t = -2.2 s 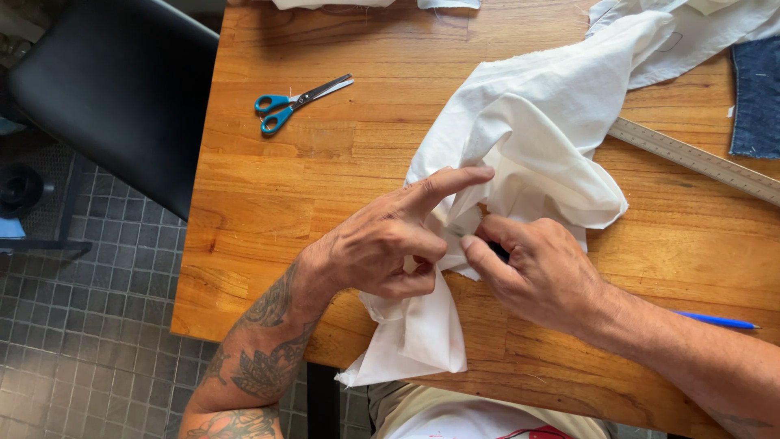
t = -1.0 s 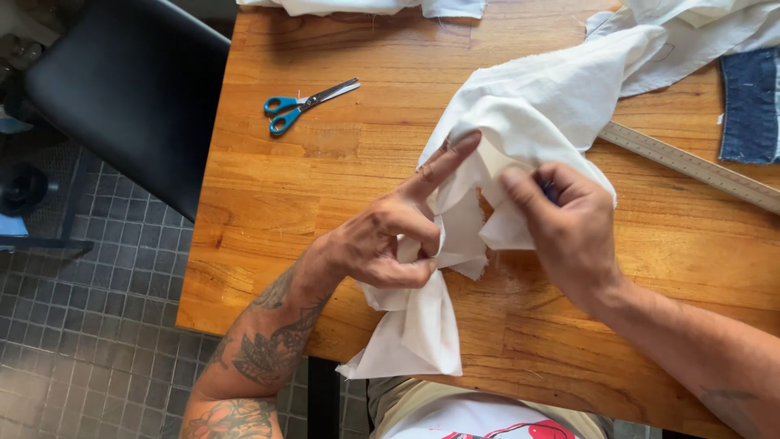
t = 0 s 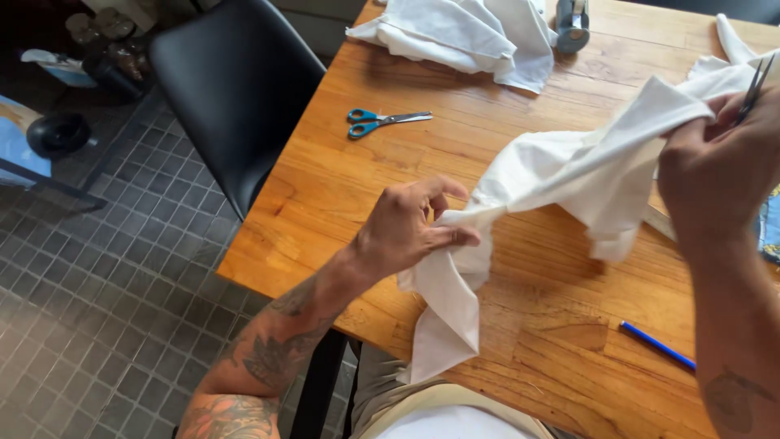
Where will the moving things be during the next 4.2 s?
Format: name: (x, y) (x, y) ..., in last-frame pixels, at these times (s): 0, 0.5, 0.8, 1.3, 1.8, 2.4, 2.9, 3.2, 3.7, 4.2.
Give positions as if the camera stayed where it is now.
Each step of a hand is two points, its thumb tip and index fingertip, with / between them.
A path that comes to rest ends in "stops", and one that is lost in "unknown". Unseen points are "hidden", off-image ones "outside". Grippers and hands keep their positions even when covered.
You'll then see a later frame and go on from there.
white sewn fabric piece: (548, 177) (533, 188) (539, 198) (534, 198) stops
small dark blue thread snips: (751, 98) (705, 158) (681, 191) (569, 229) (479, 260) stops
left hand: (465, 224)/(452, 197) (376, 270)/(382, 266) (464, 293)/(438, 267) (475, 259)/(462, 261) (471, 252)/(472, 254) stops
right hand: (713, 119)/(722, 128) (689, 187)/(689, 184) (662, 196)/(687, 205) (497, 269)/(492, 299) (483, 264)/(473, 291) stops

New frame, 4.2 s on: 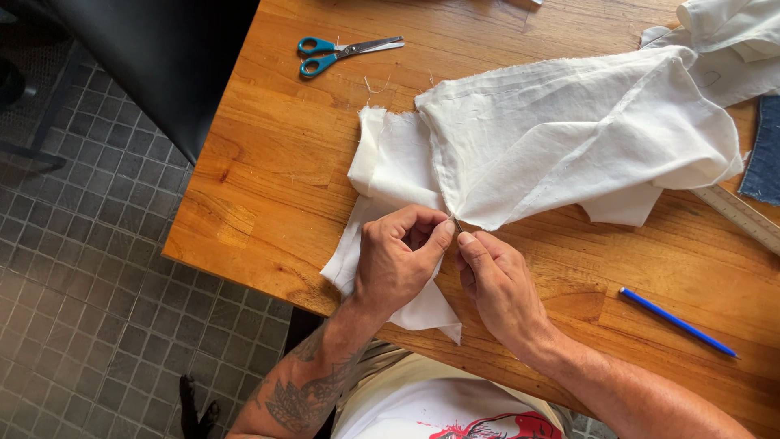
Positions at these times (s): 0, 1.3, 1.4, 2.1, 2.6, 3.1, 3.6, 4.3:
white sewn fabric piece: (518, 151) (534, 146) (541, 142) (535, 141) (532, 144) (534, 142) stops
small dark blue thread snips: (461, 230) (530, 197) (541, 198) (473, 232) (473, 234) (477, 235) (468, 236) (465, 235)
left hand: (447, 222)/(449, 226) (468, 245)/(454, 244) (465, 236)/(451, 236) (456, 221)/(437, 230) (455, 221)/(435, 231) (456, 229)/(443, 235) (441, 233)/(432, 237) (438, 232)/(434, 237)
right hand: (466, 236)/(457, 268) (506, 186)/(514, 192) (512, 190)/(522, 195) (475, 241)/(497, 273) (473, 241)/(509, 267) (476, 242)/(505, 271) (471, 243)/(506, 272) (465, 240)/(499, 268)

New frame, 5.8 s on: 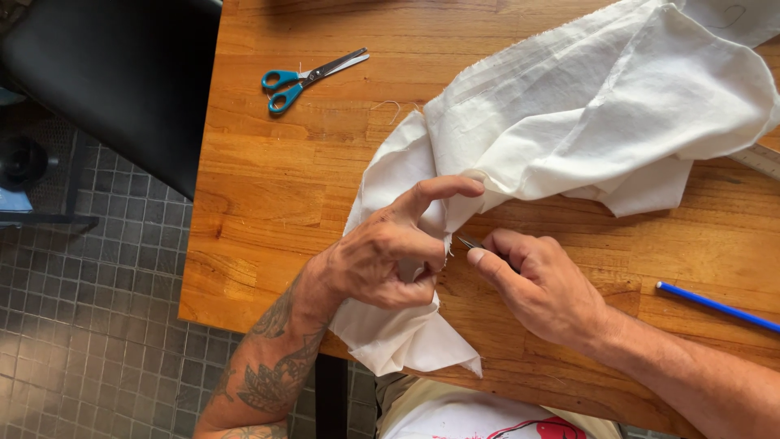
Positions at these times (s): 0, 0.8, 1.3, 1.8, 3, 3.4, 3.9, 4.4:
white sewn fabric piece: (534, 140) (536, 140) (536, 142) (542, 140) (567, 135) (573, 131) (567, 140) (568, 137)
small dark blue thread snips: (475, 248) (471, 245) (470, 246) (527, 204) (578, 181) (570, 182) (527, 211) (486, 239)
left hand: (431, 265)/(423, 276) (424, 280)/(418, 284) (425, 284)/(419, 286) (432, 283)/(429, 293) (488, 231)/(469, 234) (511, 275)/(477, 265) (485, 240)/(462, 237) (472, 237)/(448, 237)
right hand: (474, 251)/(511, 279) (474, 250)/(505, 281) (472, 251)/(506, 283) (482, 210)/(502, 218) (535, 169)/(538, 181) (531, 175)/(536, 181) (530, 210)/(508, 225) (494, 251)/(508, 277)

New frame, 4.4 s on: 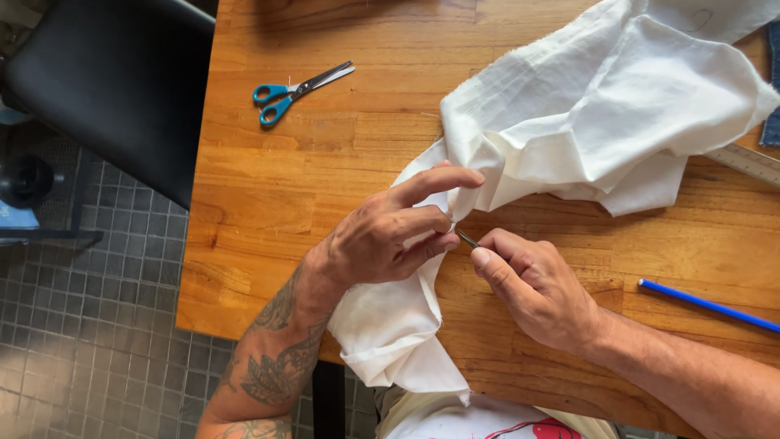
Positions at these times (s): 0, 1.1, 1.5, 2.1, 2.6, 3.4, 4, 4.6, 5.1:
left hand: (451, 240)/(431, 241) (454, 238)/(433, 244) (457, 241)/(434, 245) (455, 241)/(438, 245) (456, 242)/(435, 248) (445, 242)/(427, 257) (440, 250)/(423, 264) (433, 255)/(416, 261) (429, 255)/(414, 261)

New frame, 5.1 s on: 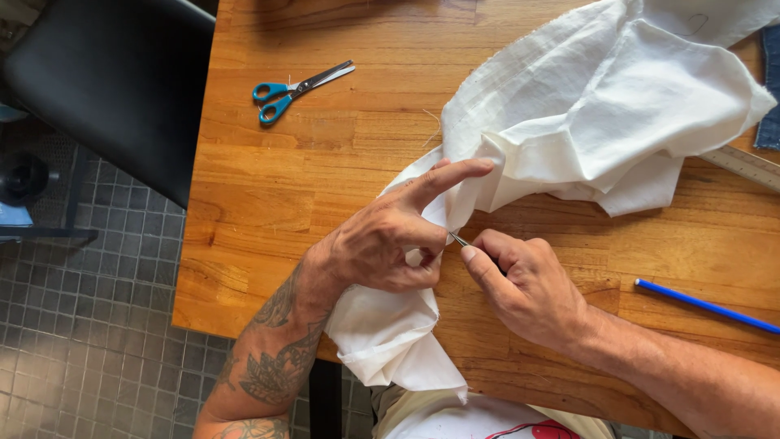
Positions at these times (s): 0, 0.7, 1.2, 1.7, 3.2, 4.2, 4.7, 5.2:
white sewn fabric piece: (540, 141) (539, 141) (539, 143) (523, 165) (527, 170) (530, 153) stops
small dark blue thread snips: (464, 244) (462, 242) (475, 244) (554, 207) (598, 182) (467, 228) stops
left hand: (428, 252)/(414, 259) (433, 258)/(420, 265) (427, 257)/(412, 266) (450, 271)/(422, 261) (489, 276)/(461, 265) (460, 235)/(439, 235) (457, 239)/(430, 241) (449, 233)/(430, 241)
right hand: (469, 252)/(501, 278) (464, 249)/(497, 276) (467, 250)/(488, 269) (512, 199)/(529, 216) (558, 167)/(580, 191) (476, 236)/(479, 256) (478, 235)/(481, 257) (469, 234)/(502, 264)

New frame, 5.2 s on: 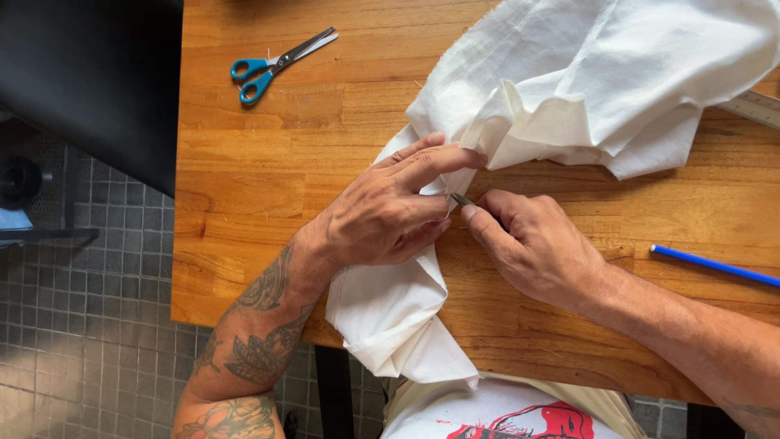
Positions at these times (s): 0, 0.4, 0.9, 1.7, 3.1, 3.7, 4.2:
white sewn fabric piece: (533, 119) (532, 119) (531, 122) (531, 120) (523, 121) (512, 128) (511, 131)
left hand: (446, 209)/(426, 219) (431, 227)/(410, 236) (433, 231)/(423, 241) (433, 231)/(425, 242) (431, 228)/(416, 238) (430, 233)/(417, 241) (431, 238)/(424, 245)

